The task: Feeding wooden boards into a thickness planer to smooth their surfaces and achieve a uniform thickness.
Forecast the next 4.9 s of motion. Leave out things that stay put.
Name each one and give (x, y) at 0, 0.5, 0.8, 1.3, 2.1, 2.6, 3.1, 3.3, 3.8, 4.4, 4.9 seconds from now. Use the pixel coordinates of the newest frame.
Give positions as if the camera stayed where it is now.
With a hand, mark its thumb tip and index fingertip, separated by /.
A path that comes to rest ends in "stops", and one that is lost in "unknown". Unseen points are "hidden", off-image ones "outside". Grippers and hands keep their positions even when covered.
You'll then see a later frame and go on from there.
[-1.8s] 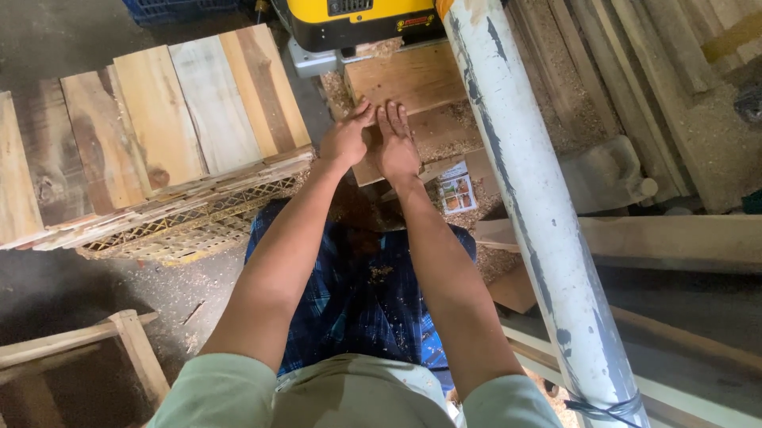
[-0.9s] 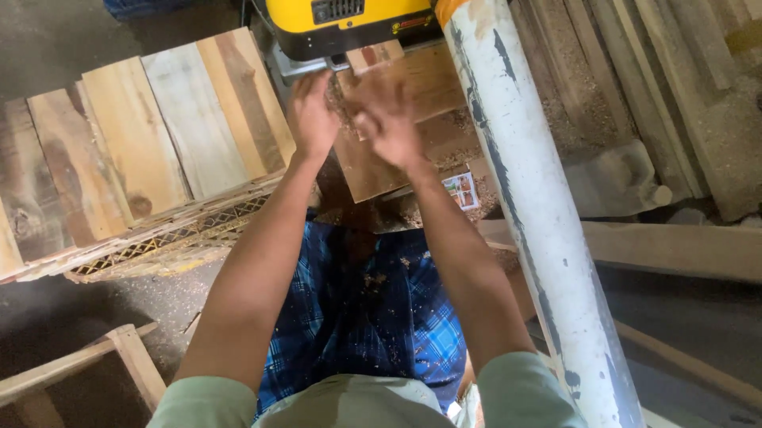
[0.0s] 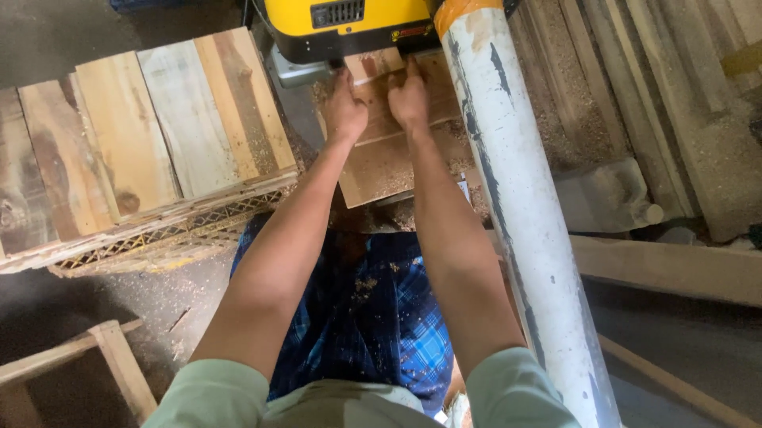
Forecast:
pale wooden board with a reddish-brown centre stripe: (374, 63) (373, 69) (374, 75) (377, 88) (383, 129) (384, 155) (402, 140) (404, 143) (392, 133) (341, 112) (307, 103)
left hand: (354, 100)/(351, 66) (357, 110)/(356, 83) (359, 125)/(365, 102) (379, 152)/(367, 122) (365, 165)/(364, 164) (363, 206)/(358, 194) (364, 163)/(363, 130) (362, 152)/(368, 134) (358, 154)/(362, 143) (309, 122)/(312, 108) (274, 102)/(266, 81)
right hand: (394, 75)/(414, 52) (393, 90)/(412, 64) (397, 103)/(416, 80) (401, 126)/(422, 107) (415, 172)/(414, 172) (407, 170)/(406, 158) (413, 163)/(423, 135) (417, 163)/(421, 141) (404, 162)/(407, 140) (377, 188)/(413, 163) (351, 192)/(365, 162)

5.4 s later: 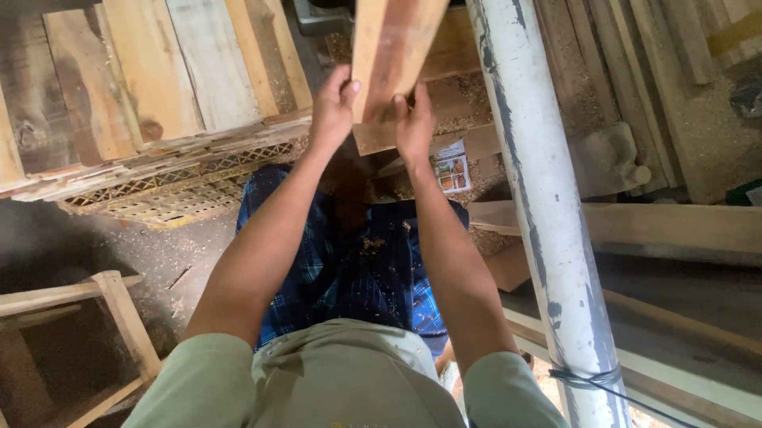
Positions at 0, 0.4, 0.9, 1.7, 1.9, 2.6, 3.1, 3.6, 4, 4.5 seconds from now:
pale wooden board with a reddish-brown centre stripe: (391, 50) (387, 83) (386, 90) (164, 84) (152, 94) (197, 95) (165, 131) (104, 108) stops
left hand: (356, 82)/(361, 76) (364, 94)/(366, 96) (355, 103)/(359, 103) (117, 91)/(130, 83) (100, 104)/(116, 98) (155, 107)/(155, 102) (119, 142)/(127, 137) (64, 127)/(36, 101) (102, 171)/(58, 123) (106, 162)/(64, 120)
right hand: (400, 96)/(402, 85) (385, 100)/(412, 61) (400, 103)/(423, 82) (207, 116)/(209, 88) (228, 127)/(215, 93) (275, 95)/(297, 67) (184, 155)/(181, 128) (112, 132)/(111, 84) (135, 162)/(116, 115) (142, 157)/(117, 115)

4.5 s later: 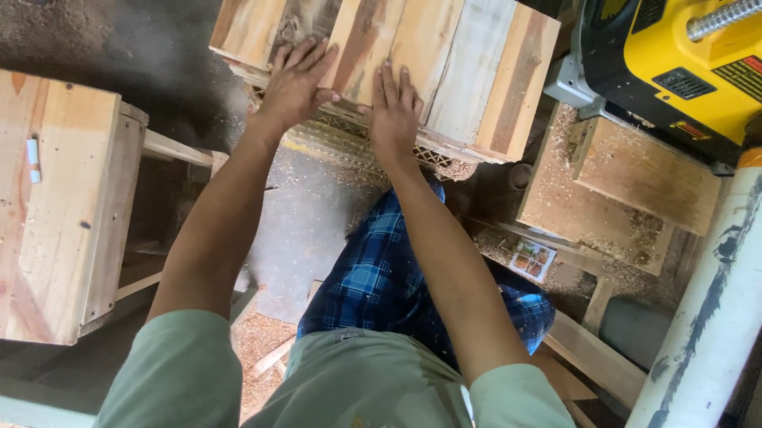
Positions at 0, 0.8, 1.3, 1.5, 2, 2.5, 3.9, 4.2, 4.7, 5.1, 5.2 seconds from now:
pale wooden board with a reddish-brown centre stripe: (363, 43) (362, 45) (370, 26) stops
tan-brown wooden board: hidden hidden hidden hidden hidden outside outside outside (711, 203) (718, 253) (722, 265)
left hand: (343, 99)/(339, 45) (347, 98)/(337, 49) (361, 103)/(356, 77) (419, 127)/(416, 99) (569, 201)/(586, 170) (576, 197)/(593, 176) (575, 144)/(612, 136) (571, 155)/(603, 149) (579, 177)/(612, 155) (579, 199)/(582, 191) (583, 198)/(575, 188)
right hand: (359, 107)/(377, 67) (363, 109)/(377, 67) (413, 144)/(428, 108) (454, 162)/(471, 131) (574, 202)/(622, 193) (585, 215)/(616, 192) (626, 186)/(619, 174) (622, 201)/(635, 192) (641, 188)/(661, 185) (626, 216)/(615, 216) (626, 224)/(615, 221)

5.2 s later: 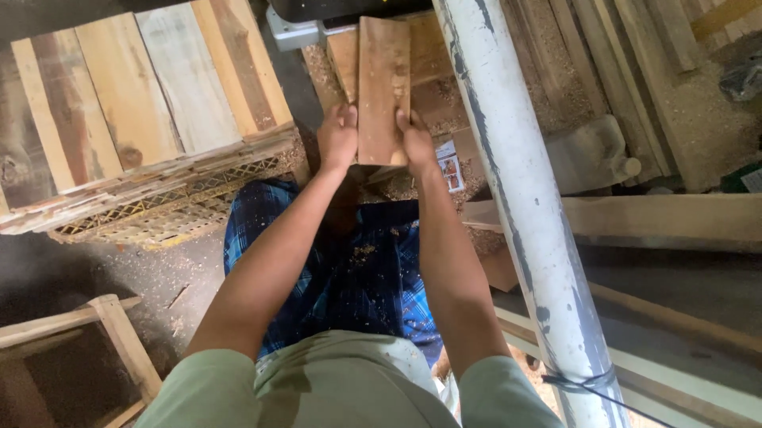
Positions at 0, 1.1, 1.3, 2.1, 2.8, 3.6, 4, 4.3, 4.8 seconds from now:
tan-brown wooden board: (383, 92) (383, 69) (394, 74) (359, 98) (326, 83) (0, 178) outside outside outside
left hand: (354, 109)/(352, 105) (349, 98)/(351, 97) (357, 113)/(353, 107) (324, 109)/(327, 110) (291, 105)/(296, 112) outside outside outside outside
right hand: (382, 105)/(395, 106) (396, 101)/(394, 82) (388, 117)/(396, 94) (405, 89)/(422, 83) (343, 131)/(350, 113) (70, 242)/(57, 168) (10, 212)/(3, 142) (48, 200)/(17, 151) (43, 200)/(9, 166)

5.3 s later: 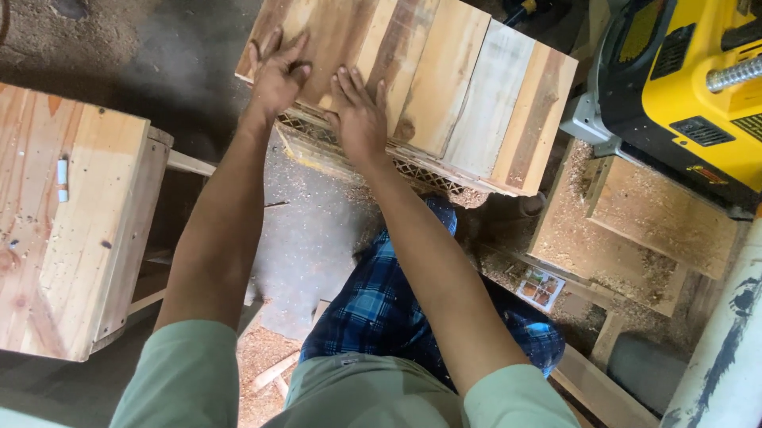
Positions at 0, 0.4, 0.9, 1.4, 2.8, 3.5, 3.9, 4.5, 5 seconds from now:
left hand: (311, 67)/(309, 31) (318, 65)/(308, 26) (329, 65)/(308, 21) (319, 62)/(305, 23) (528, 181)/(529, 149) (530, 182)/(532, 151) (529, 213)/(529, 177) (589, 237)/(619, 212) (573, 233)/(607, 213)
right hand: (323, 115)/(331, 78) (405, 108)/(427, 75) (484, 117)/(531, 99) (311, 118)/(319, 74) (519, 171)/(540, 158) (518, 176)/(532, 166) (522, 193)/(526, 188) (589, 240)/(631, 222) (582, 237)/(622, 216)

